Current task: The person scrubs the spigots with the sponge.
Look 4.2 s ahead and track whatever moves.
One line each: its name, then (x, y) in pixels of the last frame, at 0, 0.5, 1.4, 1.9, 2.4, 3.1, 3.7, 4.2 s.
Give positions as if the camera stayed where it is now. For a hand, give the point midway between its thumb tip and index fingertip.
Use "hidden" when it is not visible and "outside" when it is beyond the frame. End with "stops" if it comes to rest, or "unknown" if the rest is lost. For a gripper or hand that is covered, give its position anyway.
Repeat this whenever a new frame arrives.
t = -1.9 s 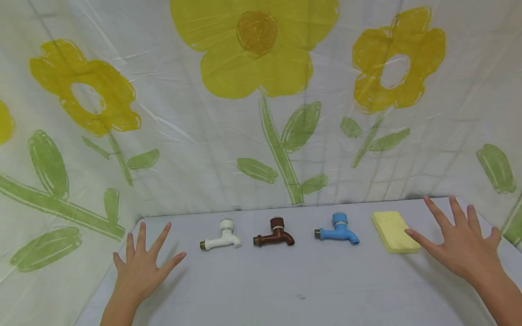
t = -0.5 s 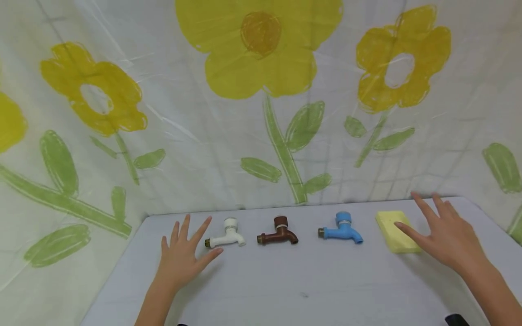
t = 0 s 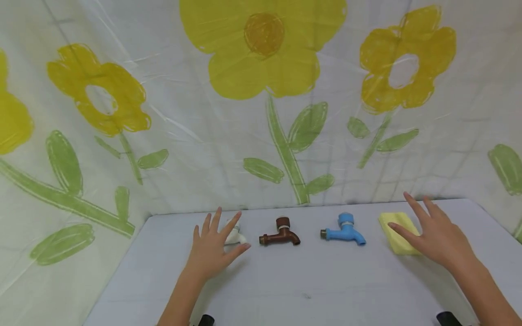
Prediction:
left hand: (241, 229) (272, 226) (313, 220) (326, 218) (328, 227) (329, 233) (330, 231) (328, 228)
right hand: (397, 209) (390, 204) (389, 206) (390, 210) (391, 216) (391, 221) (392, 220) (390, 217)

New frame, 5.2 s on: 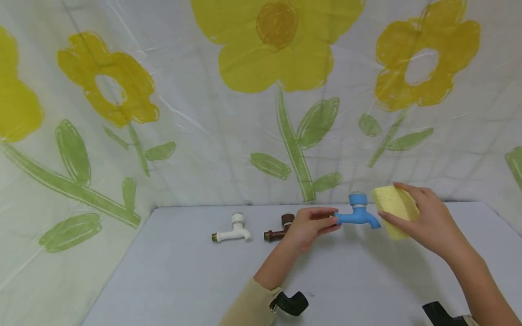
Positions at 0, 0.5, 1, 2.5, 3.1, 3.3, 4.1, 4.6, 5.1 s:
blue plastic spigot: (359, 215) (354, 215) (348, 215) (340, 208) (342, 198) (343, 197) (342, 196) (340, 201) (329, 214)
yellow sponge: (396, 211) (382, 210) (373, 214) (363, 223) (355, 224) (351, 224) (349, 223) (352, 228) (350, 230)
left hand: (334, 216) (330, 217) (329, 215) (320, 212) (321, 213) (322, 213) (320, 213) stops
right hand: (385, 198) (372, 199) (364, 204) (352, 216) (345, 220) (342, 222) (340, 221) (341, 218) (343, 216)

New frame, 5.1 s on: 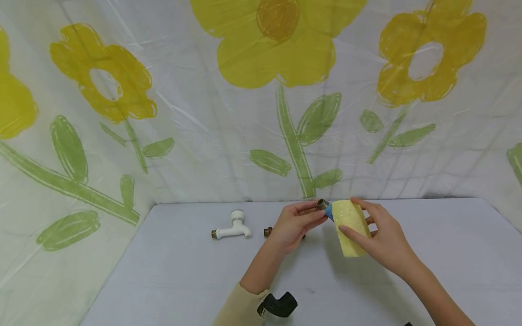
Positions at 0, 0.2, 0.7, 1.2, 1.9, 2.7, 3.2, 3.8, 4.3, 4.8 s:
blue plastic spigot: (329, 211) (328, 212) (326, 210) (330, 218) (332, 223) (326, 223) (326, 222) (326, 223) (324, 226) (319, 224)
left hand: (318, 208) (318, 207) (320, 204) (323, 205) (322, 208) (323, 210) (324, 213) (323, 219) stops
right hand: (343, 213) (342, 214) (340, 212) (340, 209) (342, 208) (343, 207) (344, 208) stops

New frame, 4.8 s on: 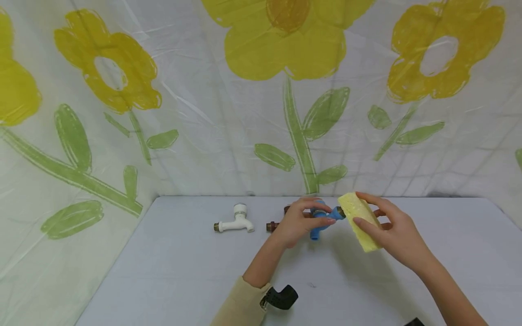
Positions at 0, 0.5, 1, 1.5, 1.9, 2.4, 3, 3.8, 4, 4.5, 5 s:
blue plastic spigot: (323, 220) (323, 217) (325, 218) (326, 219) (326, 219) (326, 218) (329, 217) (322, 205) (323, 206) stops
yellow sponge: (361, 221) (367, 217) (370, 216) (368, 215) (363, 216) (364, 216) (358, 215) (345, 224) (348, 224) (349, 226) (347, 229)
left hand: (329, 216) (316, 201) stops
right hand: (353, 204) (361, 201) (363, 201) (359, 206) (353, 210) (352, 211) (347, 215) (336, 225) stops

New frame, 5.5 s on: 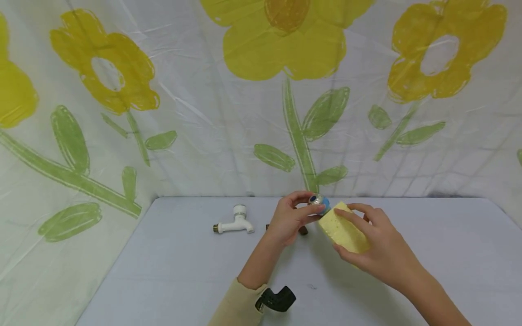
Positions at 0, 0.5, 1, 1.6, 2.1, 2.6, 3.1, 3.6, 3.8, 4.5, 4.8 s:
blue plastic spigot: (323, 205) (320, 205) (317, 206) (317, 206) (320, 208) (321, 205) (316, 201) (316, 202) (318, 203) (316, 198) (312, 197)
yellow sponge: (344, 230) (347, 226) (346, 220) (345, 220) (346, 216) (346, 218) (341, 221) (339, 223) (344, 218) (340, 221) (343, 223)
left hand: (317, 202) (314, 197) (313, 197) (316, 200) (316, 201) (310, 197) (306, 194) (307, 194) (308, 195) (305, 192) (298, 189)
right hand: (336, 229) (334, 224) (340, 220) (343, 218) (344, 216) (345, 217) (338, 223) stops

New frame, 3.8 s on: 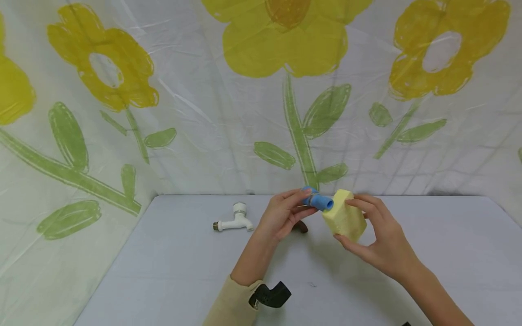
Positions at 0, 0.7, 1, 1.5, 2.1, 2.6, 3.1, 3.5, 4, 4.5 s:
blue plastic spigot: (318, 201) (316, 196) (312, 195) (312, 194) (311, 192) (311, 194) (315, 204) (322, 211) (332, 202) (330, 200)
yellow sponge: (344, 216) (341, 219) (344, 222) (351, 221) (342, 222) (346, 220) (345, 220) (347, 214) (354, 213) (352, 214)
left hand: (308, 193) (305, 190) (298, 187) (297, 186) (298, 183) (296, 184) (307, 191) (316, 196) (323, 197) (324, 197)
right hand: (340, 220) (338, 221) (338, 223) (339, 223) (337, 226) (341, 223) (341, 219) (343, 214) (352, 206) (351, 207)

